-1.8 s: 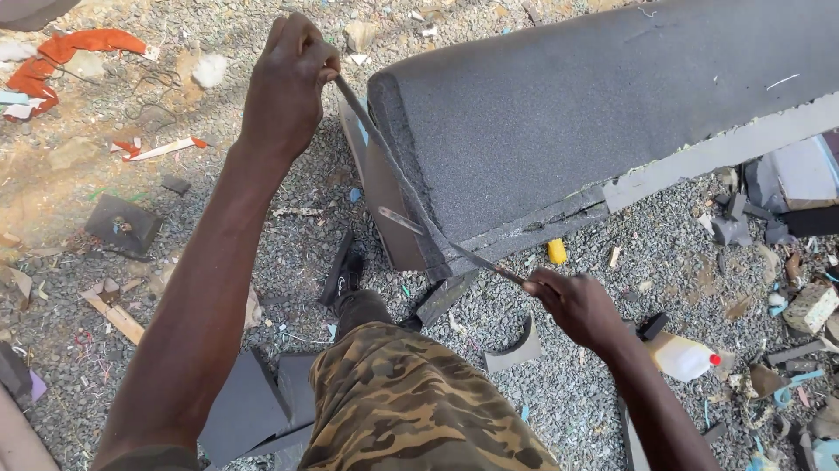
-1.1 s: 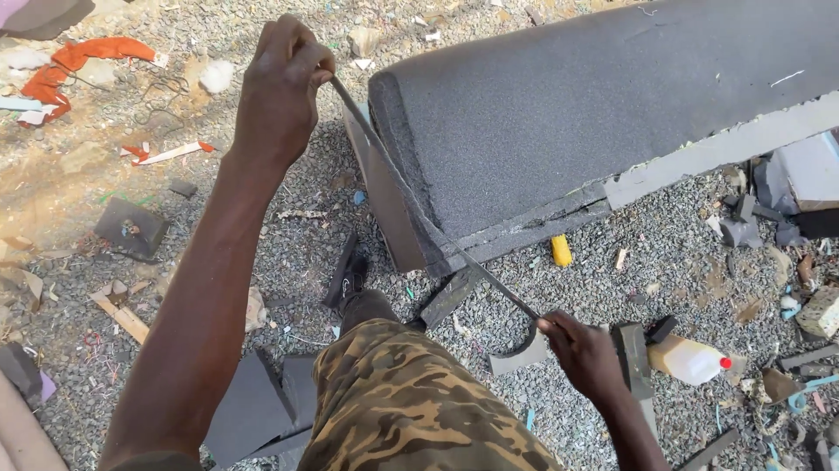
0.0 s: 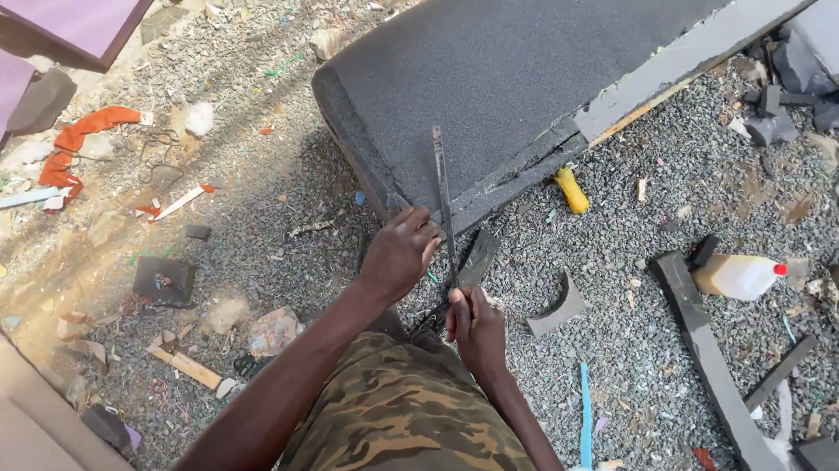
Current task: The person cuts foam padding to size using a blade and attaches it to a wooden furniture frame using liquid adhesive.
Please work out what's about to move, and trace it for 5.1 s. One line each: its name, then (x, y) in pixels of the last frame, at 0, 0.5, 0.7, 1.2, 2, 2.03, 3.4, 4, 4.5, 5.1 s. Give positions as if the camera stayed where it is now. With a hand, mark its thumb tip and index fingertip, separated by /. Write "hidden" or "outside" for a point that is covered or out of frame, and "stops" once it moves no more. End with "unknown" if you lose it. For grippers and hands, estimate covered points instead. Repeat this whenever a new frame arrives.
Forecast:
long metal hacksaw blade: (444, 207) (456, 201) (429, 252) (427, 242) (422, 226) (425, 216) (374, 127) (360, 157) (377, 173) (380, 182)
long dark grey foam strip: (397, 207) (388, 214) (390, 212) (427, 231) (404, 222) (407, 219) hidden hidden hidden hidden
short dark grey foam strip: hidden hidden hidden hidden hidden hidden hidden (375, 195) (369, 205) (387, 210)
left hand: (441, 238)/(434, 234) (445, 241)/(438, 236) (443, 237)/(438, 233) (436, 225)/(431, 225) (407, 200)/(402, 203) (404, 198)/(399, 201) (347, 200)/(340, 194) (368, 178)/(368, 177) (366, 186)/(368, 184) (372, 186)/(378, 188)
right hand: (456, 299)/(449, 313) (426, 286)/(411, 297) (386, 315)/(372, 330) (374, 304)/(366, 318) (372, 295)/(364, 312) (378, 284)/(368, 303) (400, 222)/(400, 243) (399, 204)/(414, 212) (416, 221)/(424, 229) (430, 244)/(436, 254)

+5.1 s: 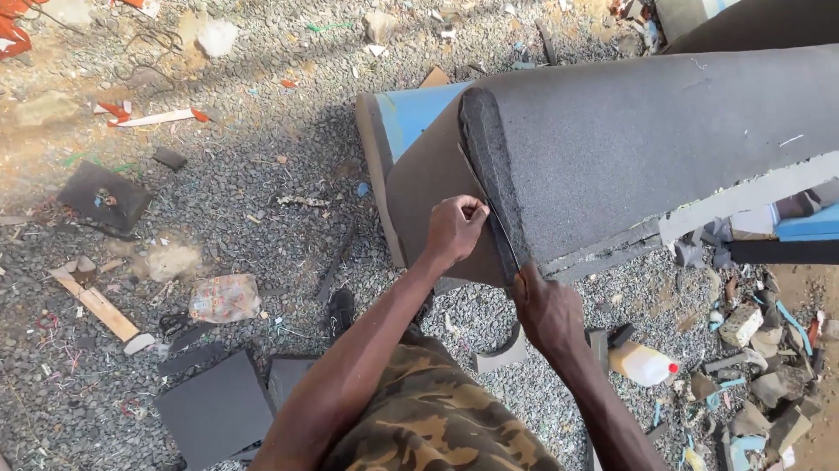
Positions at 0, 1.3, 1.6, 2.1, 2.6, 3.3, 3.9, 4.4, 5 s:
long metal hacksaw blade: (492, 209) (496, 241) (537, 313) (511, 290) (535, 282) (508, 227) (501, 219) (498, 239) (495, 320)
short dark grey foam strip: (499, 241) (490, 242) (488, 249) (473, 250) (386, 202) (339, 177) stops
left hand: (482, 210)/(482, 213) (466, 216)/(460, 231) (458, 224)/(455, 232) (448, 231)/(444, 232) (398, 237)/(390, 214) (521, 289)/(515, 285) (518, 284)/(512, 284) (511, 281)/(512, 279) (484, 268)/(485, 266)
right hand: (523, 285)/(524, 295) (534, 317)/(541, 324) (558, 380)/(560, 384) (545, 365)/(548, 373) (546, 381)/(542, 379) (533, 319)/(532, 315) (524, 310)/(525, 308) (523, 326)/(519, 331) (511, 382)/(512, 385)

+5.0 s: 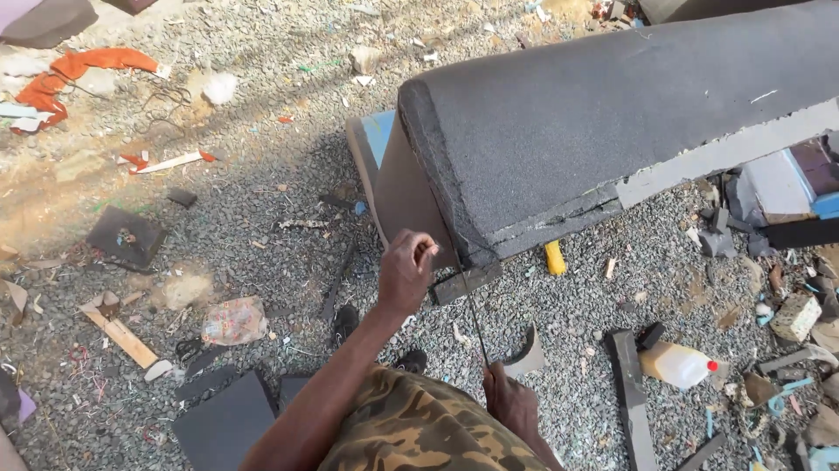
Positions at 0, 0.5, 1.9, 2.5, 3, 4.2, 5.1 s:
long metal hacksaw blade: (473, 311) (658, 286) (522, 130) stops
left hand: (429, 247)/(430, 245) (317, 304)/(293, 304) (402, 119)/(405, 135) (403, 126)/(401, 138) (466, 58)/(457, 37) (516, 178)/(521, 161) (512, 178)/(520, 164)
right hand: (487, 370)/(490, 374) (539, 292)/(525, 297) (402, 95)/(404, 56) (398, 95)/(405, 79) (445, 124)/(450, 135) (532, 225)/(509, 233) (622, 199)/(600, 206)

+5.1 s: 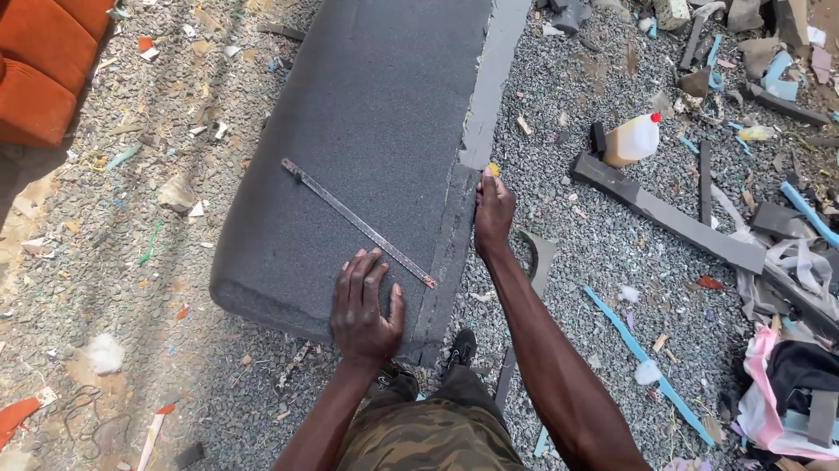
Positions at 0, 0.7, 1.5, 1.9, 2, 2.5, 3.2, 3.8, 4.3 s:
long metal hacksaw blade: (359, 222) (359, 222) (359, 222) (363, 208) (363, 205) (347, 323) (470, 359) (432, 360) (426, 380)
dark grey foam edge strip: hidden hidden hidden hidden hidden hidden hidden (487, 258) (479, 282)
left hand: (397, 287)/(389, 268) (394, 288)/(387, 270) (392, 296)/(388, 281) (356, 368)/(352, 371) (376, 394)/(375, 395) (451, 390)/(443, 388) outside (456, 353)/(445, 363) (444, 349)/(438, 352)
right hand: (489, 176)/(480, 198) (473, 254)/(464, 269) (480, 286)/(487, 276) (424, 265)/(434, 252) (424, 261)/(434, 253) (457, 313)/(453, 311) (511, 280)/(523, 270) (466, 289)/(451, 297) (451, 311)/(439, 329)

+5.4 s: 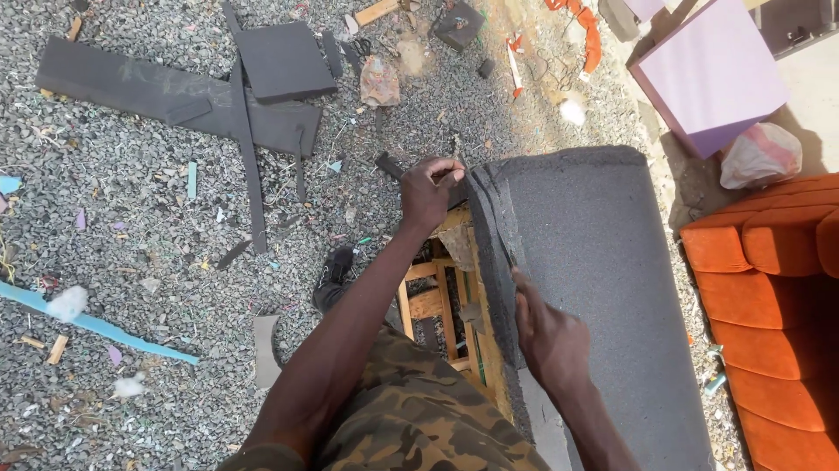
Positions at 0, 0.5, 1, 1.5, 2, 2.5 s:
long metal hacksaw blade: (498, 220) (504, 247) (513, 279) (518, 314) (522, 349) (510, 296)
dark grey foam edge strip: (488, 235) (488, 236) (489, 247) (487, 256) (475, 272) (487, 269)
left hand: (461, 176)/(460, 167) (452, 182)/(450, 169) (439, 187)/(438, 175) (424, 194)/(422, 187) (402, 205)/(402, 197) (431, 220)/(440, 203)
right hand: (519, 300)/(517, 273) (523, 325)/(520, 300) (529, 353)/(527, 325) (535, 385)/(533, 354) (545, 419)/(542, 385) (518, 360)/(528, 353)

